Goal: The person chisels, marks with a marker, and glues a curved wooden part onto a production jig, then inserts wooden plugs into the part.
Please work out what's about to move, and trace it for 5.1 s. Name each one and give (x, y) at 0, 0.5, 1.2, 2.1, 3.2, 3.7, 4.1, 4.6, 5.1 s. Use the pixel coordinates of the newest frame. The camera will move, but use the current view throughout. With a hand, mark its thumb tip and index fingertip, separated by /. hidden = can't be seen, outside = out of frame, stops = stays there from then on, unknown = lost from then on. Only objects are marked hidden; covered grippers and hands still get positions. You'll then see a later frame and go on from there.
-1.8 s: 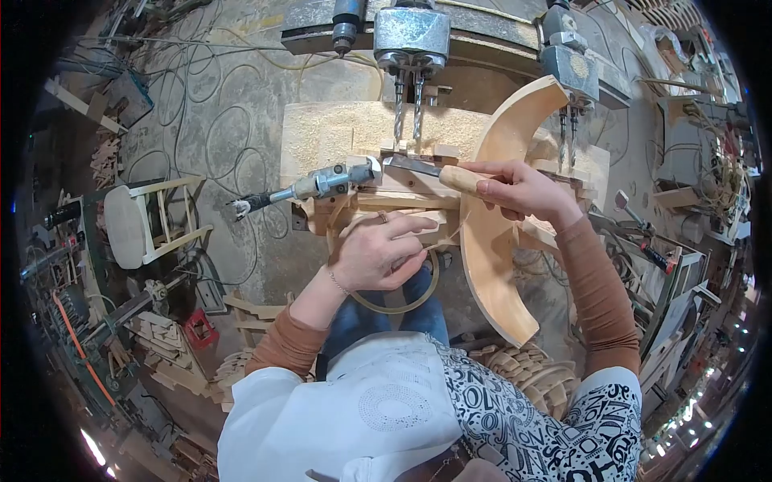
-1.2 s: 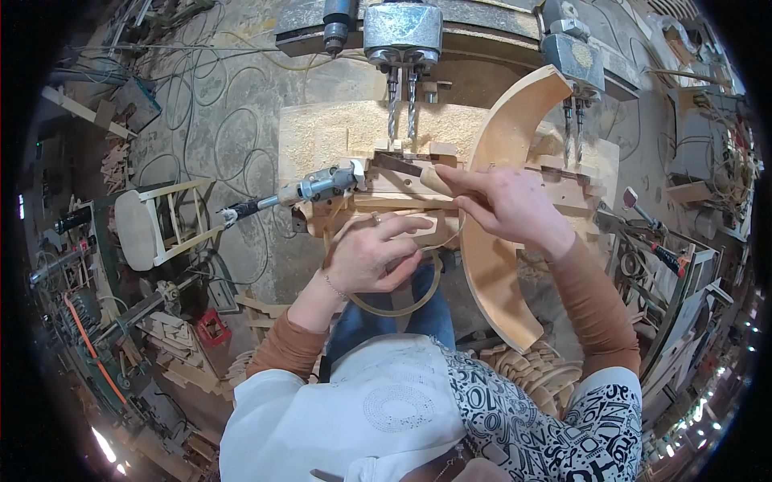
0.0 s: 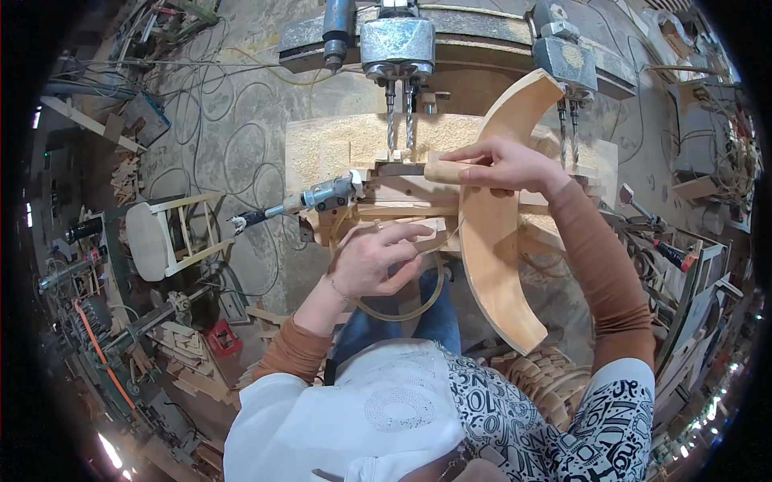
wood-handled chisel: (427, 171) (448, 187) (475, 189) (618, 316) (619, 374) (596, 378) (506, 270) (426, 217) (403, 335)
thin strip with blue and white print: hidden hidden hidden hidden hidden hidden hidden (344, 250) (295, 301)
left hand: (415, 260)/(414, 258) (412, 256)/(410, 257) (403, 221)/(399, 215) (428, 190)/(416, 186) (430, 193)/(420, 186) (453, 202)/(443, 195) (434, 253)/(433, 244) (321, 280)/(326, 272) (283, 329)/(297, 335)
right hand: (462, 175)/(448, 159) (489, 212)/(478, 185) (514, 221)/(504, 188) (615, 352)/(615, 311) (613, 397)/(619, 357) (595, 402)/(607, 359) (534, 304)/(538, 267) (461, 244)/(465, 223) (377, 344)/(395, 329)

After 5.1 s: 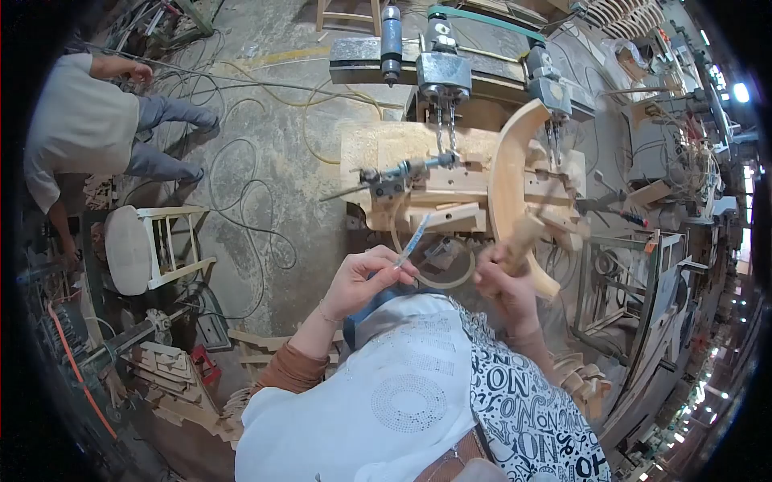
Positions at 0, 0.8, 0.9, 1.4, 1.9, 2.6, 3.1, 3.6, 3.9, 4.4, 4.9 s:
wood-handled chisel: (531, 224) (461, 290) (437, 279) (158, 345) (119, 331) (75, 248) (65, 247) hidden hidden hidden hidden
thin strip with blue and white print: (413, 242) (362, 371) (333, 375) (191, 384) (157, 376) (161, 338) (168, 333) (160, 344) (172, 381) (253, 456) (312, 468)
small white glue bottle: hidden hidden hidden hidden hidden (71, 286) (73, 286) (85, 271) (120, 338) (226, 453) (302, 481)
left hand: (399, 272)/(408, 279) (361, 398)/(369, 396) (335, 401)/(344, 399) (200, 399)/(197, 393) (168, 392)/(166, 394) (160, 344)/(162, 342) (167, 341)/(170, 342) (162, 349)/(164, 347) (174, 382)/(179, 381) (256, 449)/(257, 447) (304, 471)/(322, 473)
right hand: (485, 265)/(493, 254) (412, 322)/(426, 307) (389, 312)/(398, 300) (188, 377)/(178, 365) (138, 349)/(130, 336) (77, 255)/(73, 248) (77, 291)/(72, 285) (91, 275)/(90, 273) (134, 342)/(134, 345) (244, 439)/(247, 455) (312, 461)/(317, 468)

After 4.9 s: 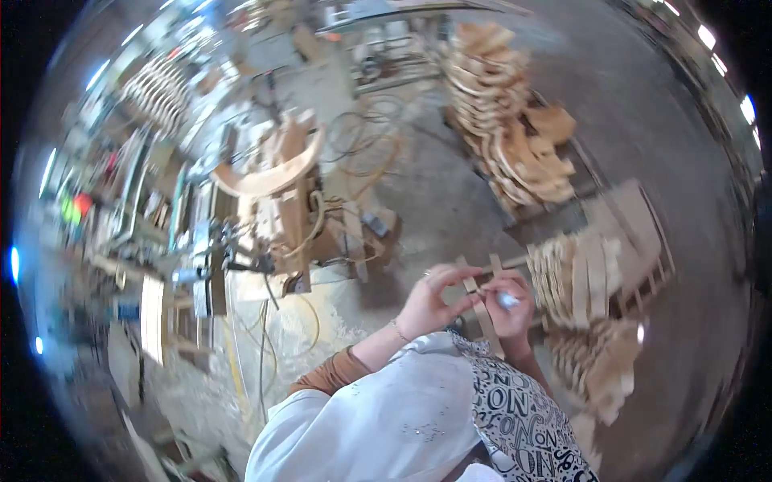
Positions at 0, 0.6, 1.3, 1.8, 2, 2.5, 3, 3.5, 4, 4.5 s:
thin strip with blue and white print: (480, 289) (409, 235) (303, 167) (301, 115) (298, 114) (296, 115) (289, 127) (278, 166) (271, 194) (267, 177)
small white glue bottle: (508, 300) (436, 208) (315, 131) (308, 79) (302, 77) (297, 81) (286, 102) (275, 135) (267, 157) (266, 140)
left hand: (478, 298)/(477, 276) (397, 253)/(392, 251) (279, 182)/(293, 180) (295, 129)/(301, 130) (293, 129)/(300, 128) (291, 129)/(298, 130) (288, 131)/(292, 135) (274, 172)/(282, 170) (270, 209)/(276, 209) (262, 251)/(266, 252)
right hand: (482, 292)/(485, 285) (417, 221)/(418, 218) (319, 158)/(308, 153) (313, 102)/(301, 99) (307, 100)/(299, 97) (303, 102)/(295, 98) (293, 125)/(284, 122) (284, 157)/(276, 155) (277, 178)/(268, 177) (275, 157)/(266, 158)

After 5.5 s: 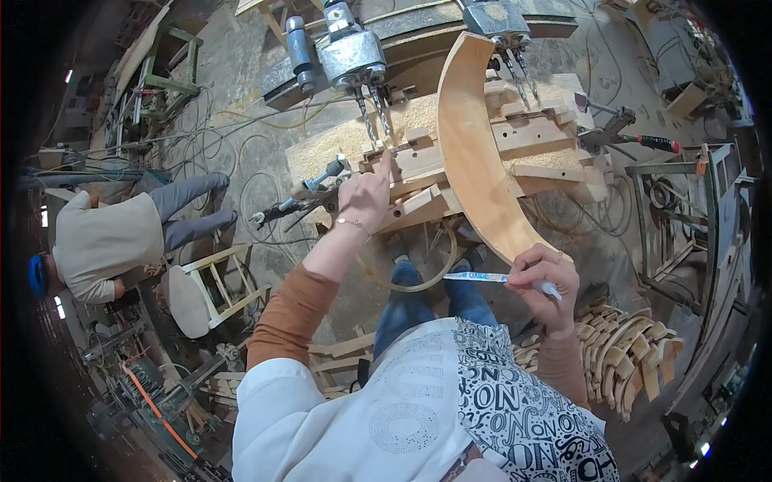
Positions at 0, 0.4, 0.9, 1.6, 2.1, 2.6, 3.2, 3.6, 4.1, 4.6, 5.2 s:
thin strip with blue and white print: (478, 277) (484, 264) (452, 251) (400, 228) (409, 217) (415, 232) (411, 202) stops
small white glue bottle: (548, 288) (558, 279) (525, 241) (486, 248) (445, 228) (447, 214) (440, 222) (433, 222) (432, 222) (431, 221) (434, 216)
left hand: (377, 184)/(377, 166) (413, 209)/(412, 200) (423, 264)/(427, 263) (382, 252)/(390, 248) (397, 236)/(403, 237) (405, 250)/(409, 252) (400, 221)/(407, 225) stops
right hand: (505, 286)/(513, 281) (518, 274)/(522, 270) (488, 249)/(485, 246) (473, 261)/(475, 227) (421, 238)/(431, 226) (417, 217)/(435, 208) (432, 235)/(432, 209) (429, 234)/(428, 210) (430, 234)/(429, 209) (430, 233)/(428, 209) (433, 227)/(429, 203)

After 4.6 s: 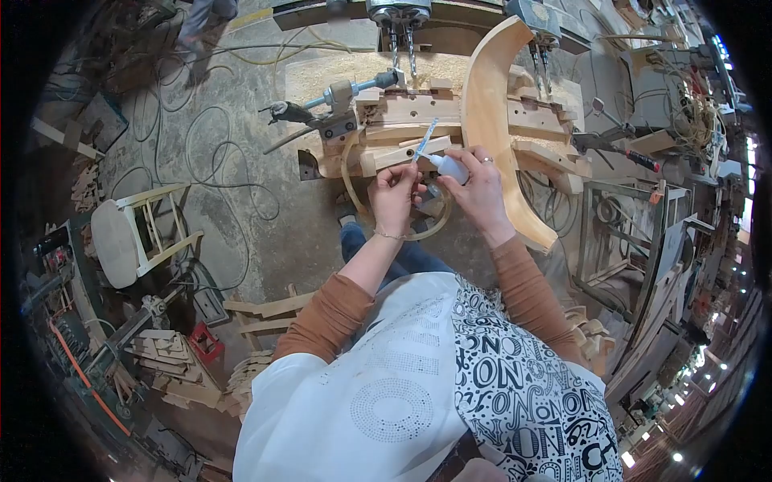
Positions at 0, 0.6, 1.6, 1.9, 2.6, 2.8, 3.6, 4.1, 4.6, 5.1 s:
thin strip with blue and white print: (423, 141) (424, 141) (418, 158) (419, 159) (417, 161) (416, 162) (416, 162) (424, 161) (447, 159) (441, 152)
small white glue bottle: (450, 167) (455, 163) (458, 162) (458, 159) (460, 155) (462, 152) (542, 112) stops
left hand: (412, 163)/(415, 168) (411, 164)/(413, 168) (406, 181)/(407, 184) (407, 183)/(408, 186) (404, 186)/(405, 189) (403, 188)/(404, 189) (403, 186)/(402, 191) (412, 186)/(412, 189) (429, 181)/(430, 186) (430, 154)/(434, 153)
right hand: (446, 179)/(450, 155) (451, 174)/(454, 149) (453, 172)/(456, 148) (454, 171)/(457, 146) (457, 166)/(460, 141) (459, 163)/(462, 139) (543, 116)/(552, 101) (568, 135)/(583, 120) (452, 185)/(450, 179) (446, 162)/(444, 152)

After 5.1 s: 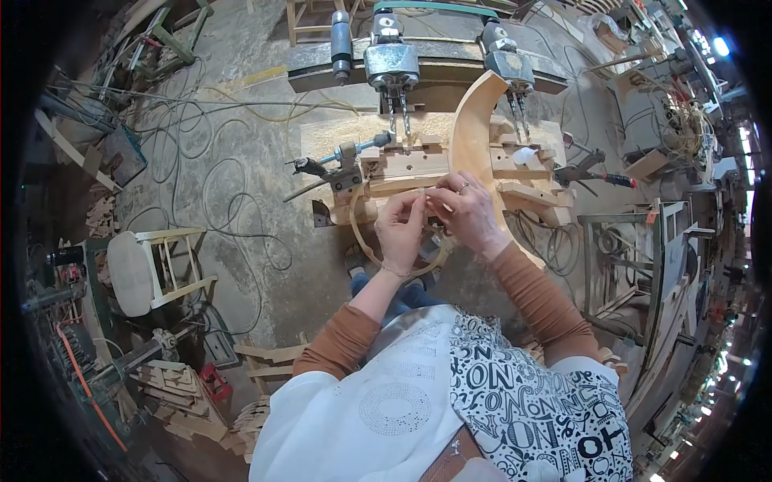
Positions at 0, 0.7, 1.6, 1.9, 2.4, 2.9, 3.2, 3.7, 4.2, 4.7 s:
thin strip with blue and white print: (428, 196) (411, 172) (411, 149) stops
left hand: (420, 198)/(423, 198) (409, 181)/(419, 180) (375, 176)/(383, 168) (400, 176)/(400, 161) (421, 167)/(411, 151) (414, 192)/(409, 162) (377, 181)/(388, 158) (401, 178)/(395, 156) stops
right hand: (433, 204)/(431, 196) (431, 180)/(432, 175) (428, 144)/(425, 151) (425, 142)/(422, 148) stops

